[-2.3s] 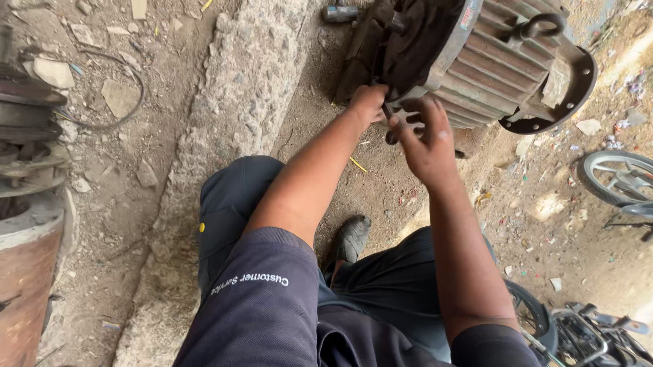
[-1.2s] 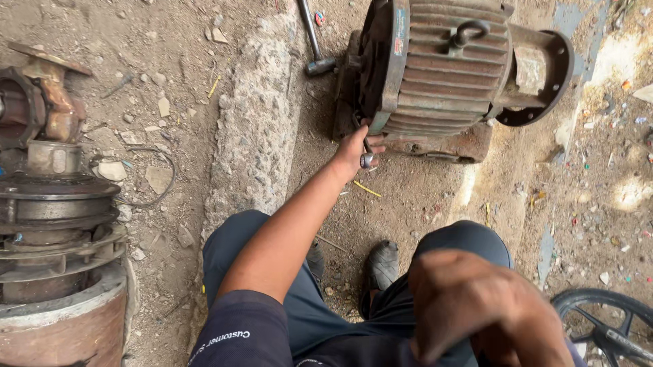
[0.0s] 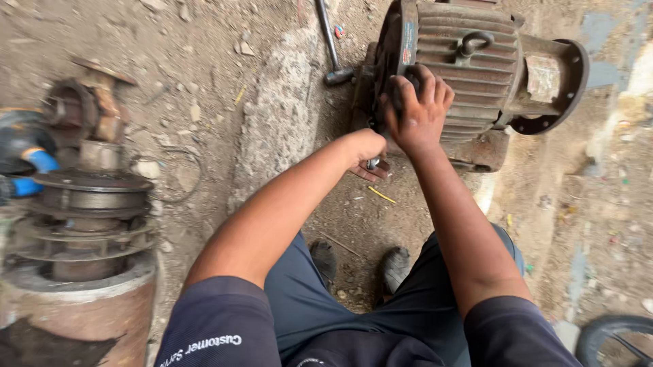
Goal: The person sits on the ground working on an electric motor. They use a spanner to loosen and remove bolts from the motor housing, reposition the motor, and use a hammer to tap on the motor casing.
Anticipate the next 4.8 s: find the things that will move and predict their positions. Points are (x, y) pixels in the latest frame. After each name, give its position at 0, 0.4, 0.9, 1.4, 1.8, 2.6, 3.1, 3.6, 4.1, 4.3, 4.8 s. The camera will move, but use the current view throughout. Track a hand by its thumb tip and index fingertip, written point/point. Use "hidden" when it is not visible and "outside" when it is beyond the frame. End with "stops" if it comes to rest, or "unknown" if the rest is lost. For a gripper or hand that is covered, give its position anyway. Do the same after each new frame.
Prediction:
double-ended steel ring spanner: (372, 141) (384, 139) (392, 138) (386, 143) (386, 145) (371, 146) (368, 95) (378, 95) (379, 109) (424, 26) (412, 44)
left hand: (384, 154)/(389, 158) (393, 158)/(389, 160) (410, 152)/(402, 153) (404, 160)/(399, 162) (403, 160)/(397, 159) (375, 136)/(382, 140) (374, 92)/(379, 89) (377, 102)/(379, 99) (348, 104)/(367, 108) (343, 64)/(351, 57) (393, 106)/(397, 94)
right hand: (385, 99)/(399, 79) (413, 87)/(427, 59) (416, 82)/(434, 57) (405, 86)/(424, 60) (405, 88)/(424, 60) (406, 85)/(424, 58) (399, 93)/(410, 66) (389, 108)/(390, 76) (379, 93)/(381, 88) (420, 6)/(409, 17) (378, 48)/(395, 56)

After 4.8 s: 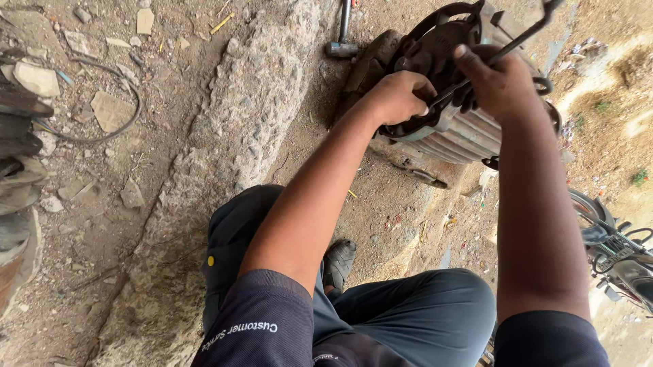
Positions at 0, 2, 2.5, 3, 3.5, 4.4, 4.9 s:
double-ended steel ring spanner: (492, 61) (517, 66) (512, 59) (507, 53) (510, 45) (524, 65) (534, 80)
left hand: (424, 110)/(430, 99) (458, 148)/(440, 130) (461, 142)/(444, 131) (463, 134)/(442, 121) (460, 130)/(429, 112) (485, 122)/(437, 90) (485, 119)/(442, 87)
right hand: (460, 50)/(460, 63) outside unknown

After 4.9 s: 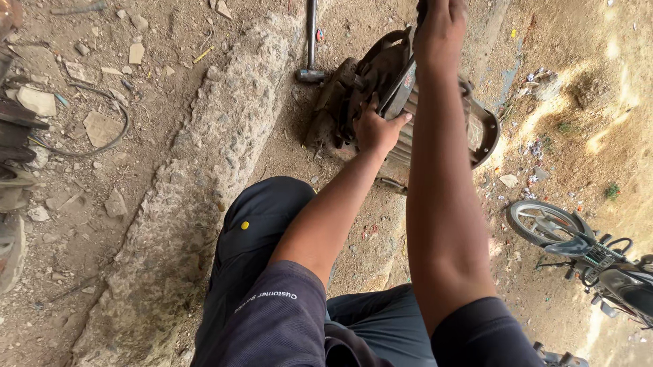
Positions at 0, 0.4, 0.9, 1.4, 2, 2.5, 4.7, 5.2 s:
double-ended steel ring spanner: (409, 67) (430, 104) (444, 25) outside outside outside outside outside
left hand: (409, 116)/(374, 93) (408, 113)/(380, 95) (393, 130)/(377, 105) (401, 77)/(402, 78) outside outside outside outside
right hand: outside (466, 47)/(451, 61) outside outside outside outside outside outside

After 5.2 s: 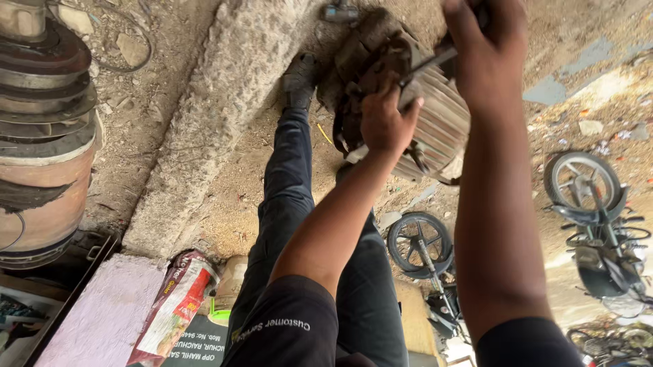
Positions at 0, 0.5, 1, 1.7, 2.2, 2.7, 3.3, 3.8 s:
double-ended steel ring spanner: (437, 58) (435, 38) (443, 34) (388, 5) (439, 8) (466, 15) (477, 19) hidden
left hand: (421, 102)/(396, 80) (404, 89)/(387, 70) (399, 86)/(387, 70) (398, 94)/(380, 76) (409, 102)/(384, 72) (416, 109)/(391, 75) (419, 105)/(386, 74) (423, 87)/(408, 78)
right hand: outside/(454, 11) outside outside outside outside outside outside unknown

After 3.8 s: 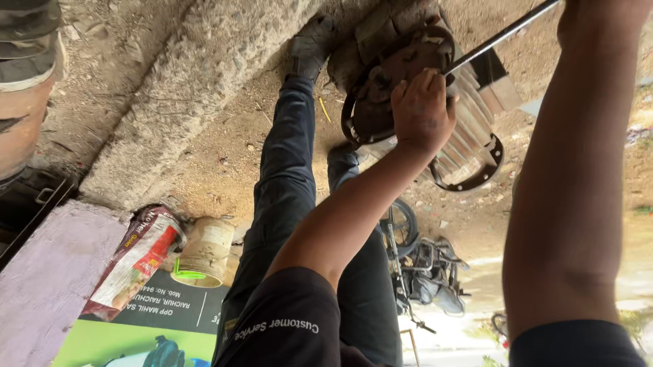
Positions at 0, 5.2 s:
left hand: (453, 96)/(441, 83) (435, 63)/(406, 21)

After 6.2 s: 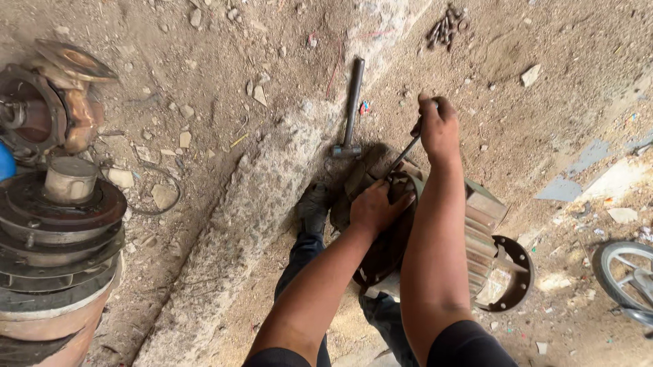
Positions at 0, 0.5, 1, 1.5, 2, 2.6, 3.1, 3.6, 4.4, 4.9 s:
double-ended steel ring spanner: (412, 144) (413, 148) (404, 152) (403, 150) (404, 152) (405, 158) (354, 173) (486, 346) (513, 314) (515, 306)
rusty finned electric motor: (449, 240) (449, 240) (449, 240) (449, 240) (449, 240) (449, 240) (449, 240) (420, 231) (391, 226) (400, 223)
left hand: (414, 198)/(384, 184) (415, 200)/(386, 187) (408, 198)/(383, 194) (409, 194)/(382, 182) (410, 193)/(382, 180) (412, 189)/(393, 179) (324, 199)/(324, 192) (459, 351)/(448, 327) (498, 321)/(488, 312) (504, 312)/(490, 305)
right hand: (423, 91)/(420, 103) (420, 93)/(421, 112) (425, 92)/(415, 105) (420, 96)/(417, 108) (412, 99)/(415, 114) (409, 94)/(424, 98) (362, 120)/(369, 121) (519, 361)/(533, 344) (549, 347)/(577, 322) (540, 343)/(559, 311)

